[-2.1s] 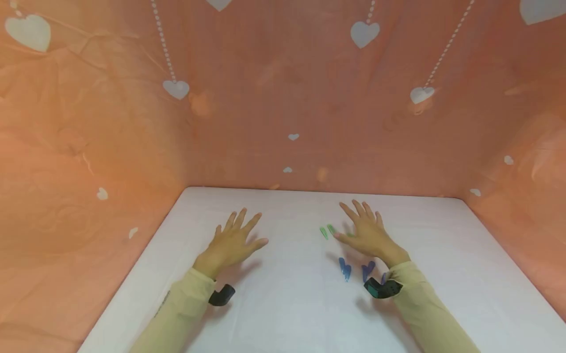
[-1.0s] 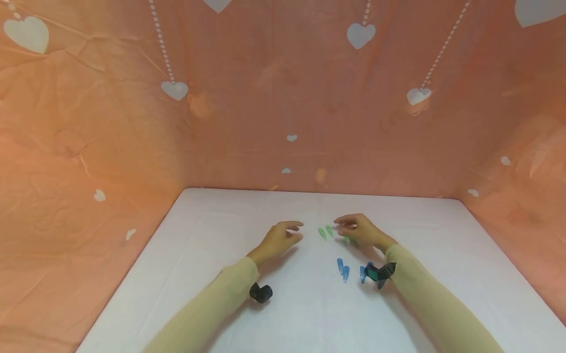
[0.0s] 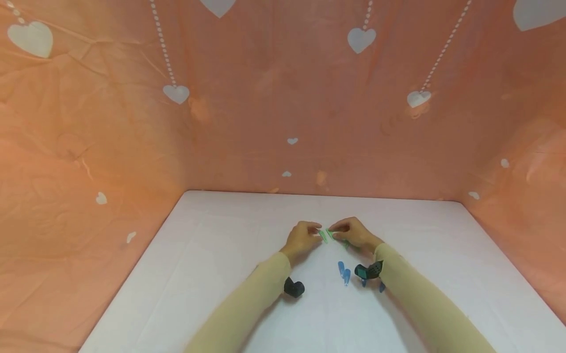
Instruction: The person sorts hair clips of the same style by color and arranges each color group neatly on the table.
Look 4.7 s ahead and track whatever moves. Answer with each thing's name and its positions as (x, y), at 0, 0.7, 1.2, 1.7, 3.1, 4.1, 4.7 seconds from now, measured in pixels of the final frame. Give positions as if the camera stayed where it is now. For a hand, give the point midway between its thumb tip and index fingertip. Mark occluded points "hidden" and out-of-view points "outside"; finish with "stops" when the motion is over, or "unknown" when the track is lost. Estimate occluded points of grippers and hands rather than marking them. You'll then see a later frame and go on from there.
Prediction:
green hair clip: (324, 236) (323, 237) (323, 236) (318, 236) (261, 221) stops
left hand: (319, 234) (322, 239) (321, 238) (315, 238) (259, 224) stops

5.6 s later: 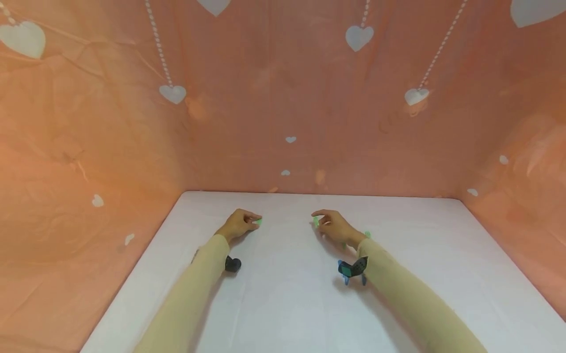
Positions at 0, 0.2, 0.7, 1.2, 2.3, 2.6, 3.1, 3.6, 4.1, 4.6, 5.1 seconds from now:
green hair clip: (317, 222) (313, 221) (294, 222) (280, 225) (266, 224) stops
right hand: (311, 222) (307, 222) (289, 223) (276, 225) (262, 224) (262, 226) (261, 226) (261, 224) (261, 224) (262, 219) (278, 222)

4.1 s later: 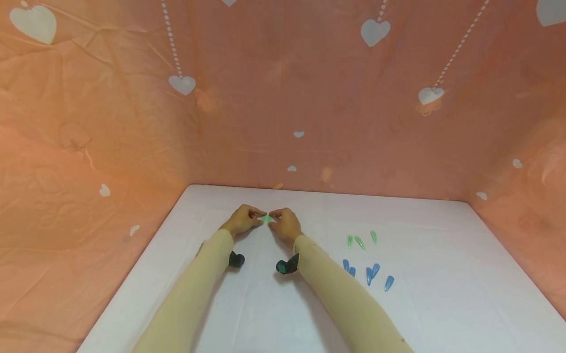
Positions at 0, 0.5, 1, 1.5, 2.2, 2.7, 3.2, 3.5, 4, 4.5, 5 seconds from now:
green hair clip: (349, 241) (349, 241) (349, 241) (349, 241) (349, 241) (349, 241) (348, 237) (346, 236) (333, 229) (316, 225) (296, 224)
right hand: (266, 220) (268, 215) (283, 219) (304, 224) (329, 227) (344, 234) (344, 237) (343, 236) (330, 228) (312, 225) (292, 224)

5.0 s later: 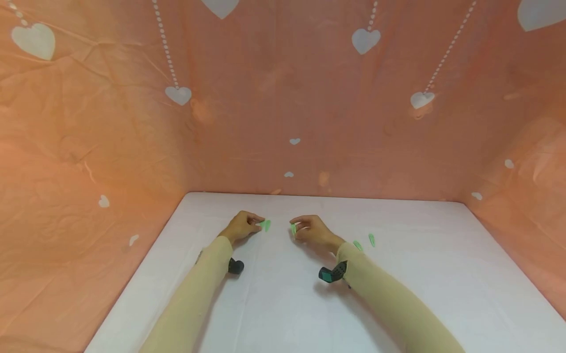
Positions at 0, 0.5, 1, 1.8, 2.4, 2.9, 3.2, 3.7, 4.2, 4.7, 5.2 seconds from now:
green hair clip: (294, 229) (284, 229) (278, 226) (274, 226) stops
right hand: (290, 230) (281, 230) (275, 227) (269, 226) (269, 226) (269, 227) (270, 227) (269, 226) (271, 222) (276, 218) (294, 220)

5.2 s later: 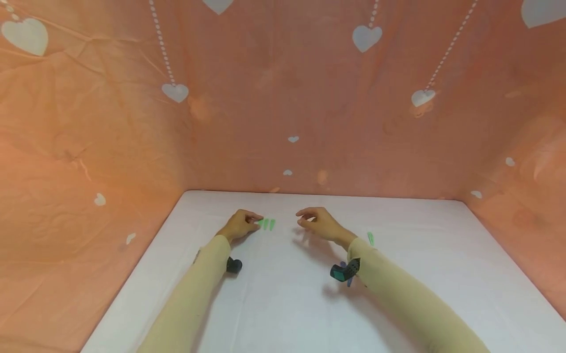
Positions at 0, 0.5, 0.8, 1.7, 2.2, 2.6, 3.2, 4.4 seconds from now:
green hair clip: (359, 246) (359, 246) (358, 245) (354, 242) (343, 232) (328, 230) (312, 230) (283, 223)
right hand: (294, 219) (322, 226) (340, 230) (349, 242) (339, 233) (323, 231) (307, 232) (279, 225)

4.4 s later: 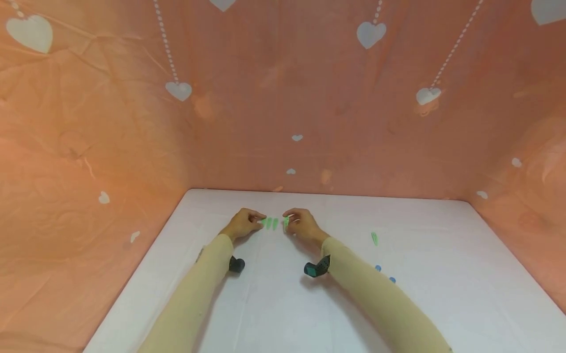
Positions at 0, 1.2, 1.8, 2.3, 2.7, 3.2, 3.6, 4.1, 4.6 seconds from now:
right hand: (282, 224) (277, 225) (277, 224) (277, 222) (278, 217) (289, 211) (310, 207) (344, 215) (370, 235)

